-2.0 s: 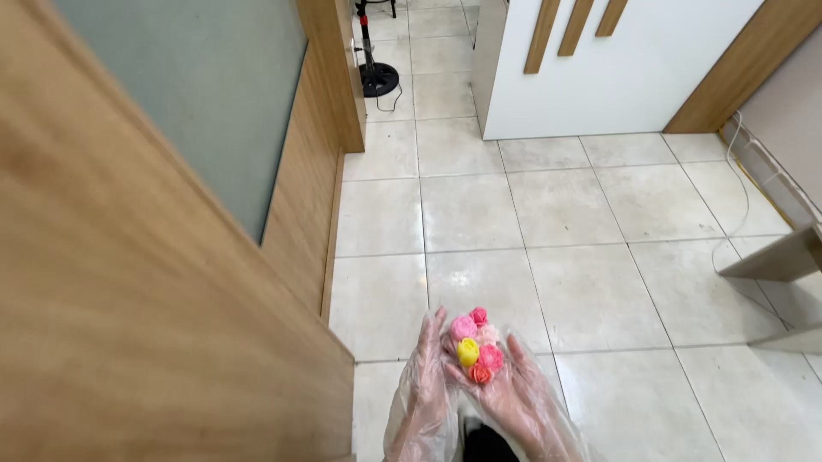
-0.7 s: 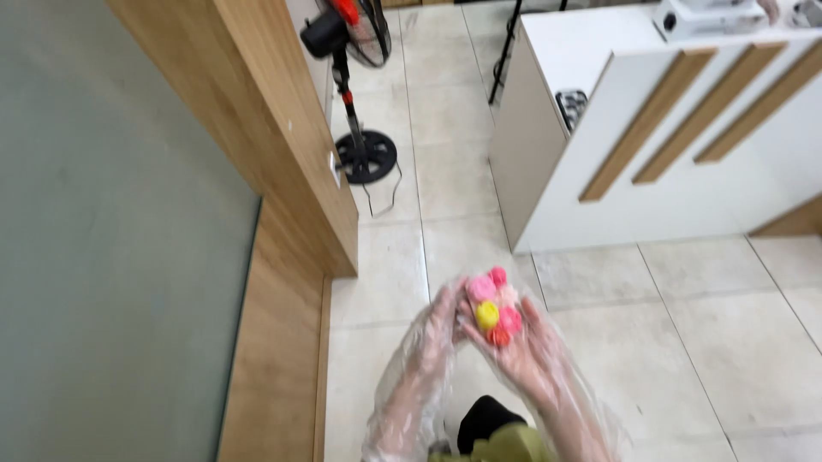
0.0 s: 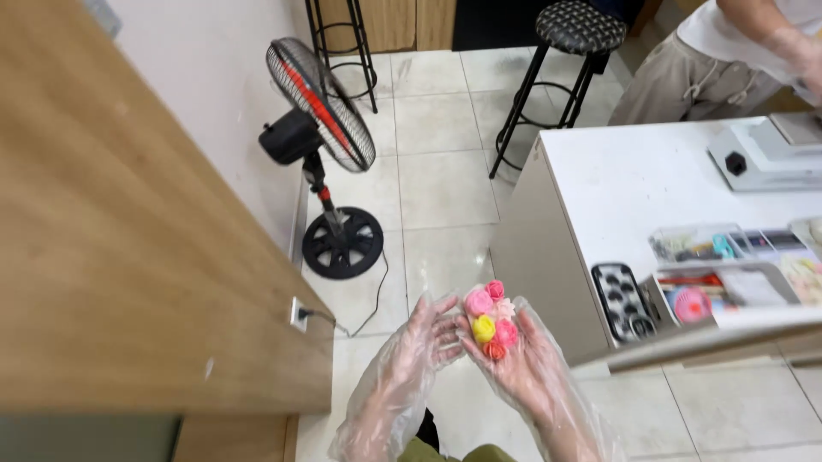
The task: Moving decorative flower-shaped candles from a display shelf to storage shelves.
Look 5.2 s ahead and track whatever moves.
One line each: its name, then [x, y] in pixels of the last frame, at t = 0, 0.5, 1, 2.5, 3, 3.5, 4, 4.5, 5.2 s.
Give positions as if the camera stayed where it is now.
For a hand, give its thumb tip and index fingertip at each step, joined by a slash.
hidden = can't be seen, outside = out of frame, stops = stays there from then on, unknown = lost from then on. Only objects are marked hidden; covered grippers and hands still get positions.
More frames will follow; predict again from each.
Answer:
pink and yellow flower candle: [492, 321] [459, 134] [478, 19] outside outside outside outside outside outside
left hand: [420, 299]/[456, 300] [413, 95]/[437, 116] outside outside outside unknown
right hand: [522, 307]/[478, 300] [480, 119]/[448, 118] [497, 8]/outside outside outside unknown

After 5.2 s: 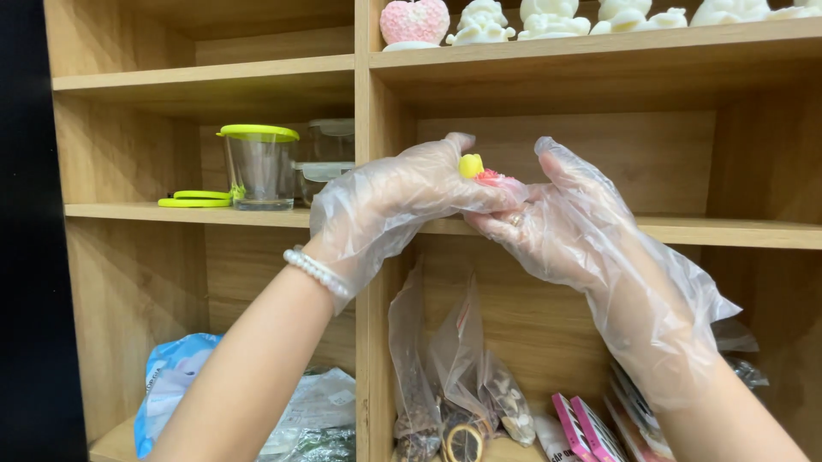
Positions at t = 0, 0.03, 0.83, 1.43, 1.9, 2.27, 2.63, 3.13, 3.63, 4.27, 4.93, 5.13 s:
pink and yellow flower candle: [485, 177] [485, 178] [471, 190] [470, 197] [467, 207] [464, 207] [479, 198] [479, 198] hidden hidden hidden hidden
left hand: [510, 208]/[462, 139] [510, 208]/[466, 144] [505, 207]/[466, 224] [492, 224]/[468, 176] [472, 204]/[475, 197] [463, 203]/[469, 199] [468, 164]/[472, 131] outside unknown
right hand: [550, 143]/[476, 184] [550, 144]/[477, 183] [525, 151]/[495, 225] [558, 143]/[553, 167] [481, 211]/[481, 211] [483, 211]/[484, 210] [527, 163]/[522, 156] [596, 457]/[543, 429] outside unknown

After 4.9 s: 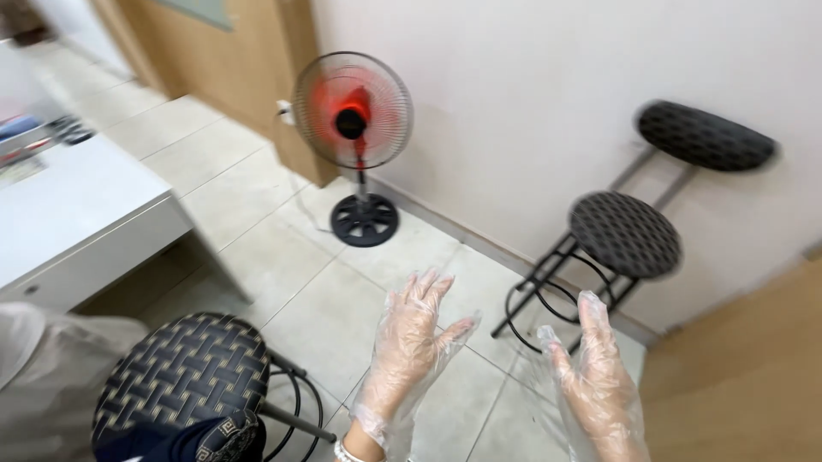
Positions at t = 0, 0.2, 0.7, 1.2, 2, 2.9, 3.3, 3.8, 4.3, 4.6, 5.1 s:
left hand: [472, 329]/[446, 277] [428, 280]/[395, 235] [319, 145]/[280, 104] [254, 80]/[216, 62] [137, 19]/[101, 7] outside outside outside outside outside outside
right hand: [549, 347]/[584, 299] [488, 286]/[507, 240] [375, 156]/[389, 112] [284, 66]/[285, 44] [163, 24]/[158, 1] outside outside outside outside outside outside

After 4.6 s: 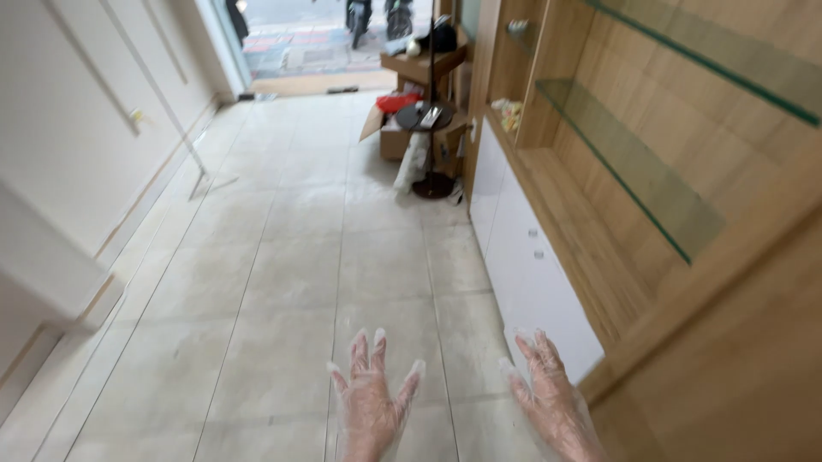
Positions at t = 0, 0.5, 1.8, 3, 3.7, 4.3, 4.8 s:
orange and green succulent candle: [510, 122] [510, 122] [510, 122] [523, 139] [513, 143] [508, 120] [496, 117]
left hand: [418, 374]/[375, 331] [424, 219]/[404, 193] [478, 78]/[479, 78] [536, 134]/[527, 138] [526, 137]/[523, 142] [526, 102]/[515, 112] [511, 79]/[501, 92]
right hand: [509, 377]/[518, 338] [478, 238]/[488, 219] [493, 122]/[488, 133] [511, 159]/[506, 161] [516, 172]/[516, 164] [515, 131]/[520, 123] [495, 117]/[511, 114]

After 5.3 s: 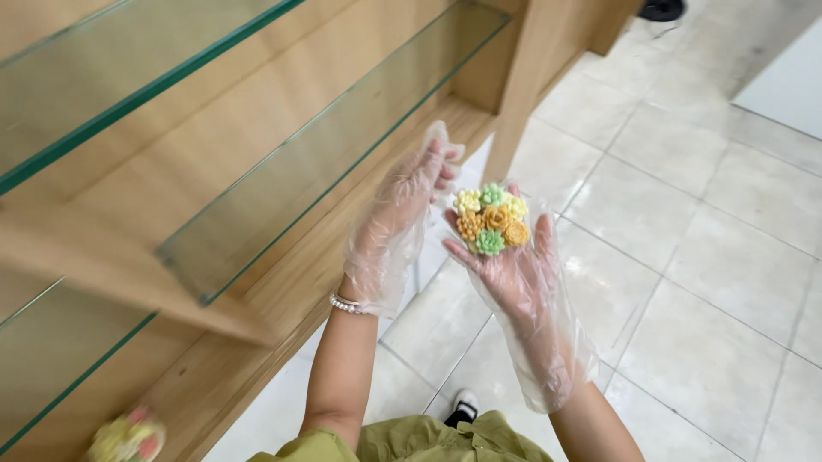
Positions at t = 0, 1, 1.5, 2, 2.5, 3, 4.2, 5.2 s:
orange and green succulent candle: [491, 219] [676, 29] outside outside outside outside outside outside
left hand: [438, 144]/[459, 156] [649, 12]/[677, 14] outside outside outside outside outside outside
right hand: [550, 210]/[508, 181] [718, 32]/[715, 2] outside outside outside outside outside outside

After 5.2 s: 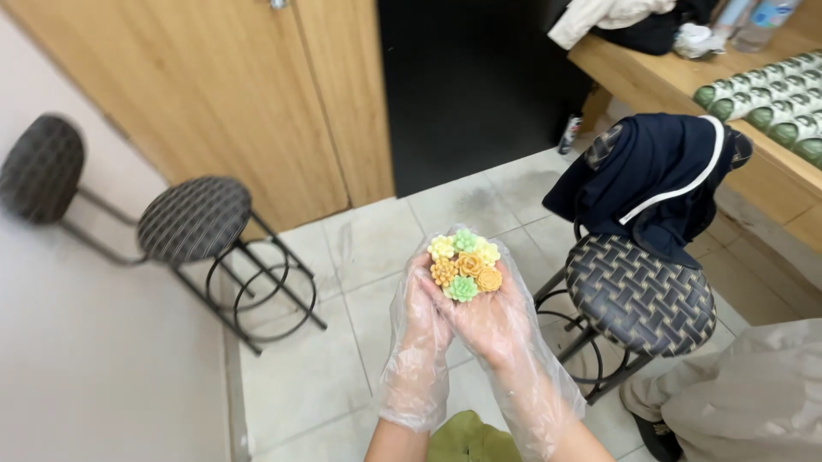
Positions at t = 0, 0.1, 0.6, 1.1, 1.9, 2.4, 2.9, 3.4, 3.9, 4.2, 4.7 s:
orange and green succulent candle: [465, 266] [468, 233] [513, 79] [551, 7] outside outside outside outside outside outside outside
left hand: [425, 253]/[450, 238] [433, 221]/[455, 209] [480, 55]/[507, 55] [537, 8]/outside outside outside outside outside outside outside outside
right hand: [494, 258]/[464, 232] [496, 224]/[469, 200] [535, 82]/[522, 57] [572, 16]/outside outside outside outside outside outside outside outside

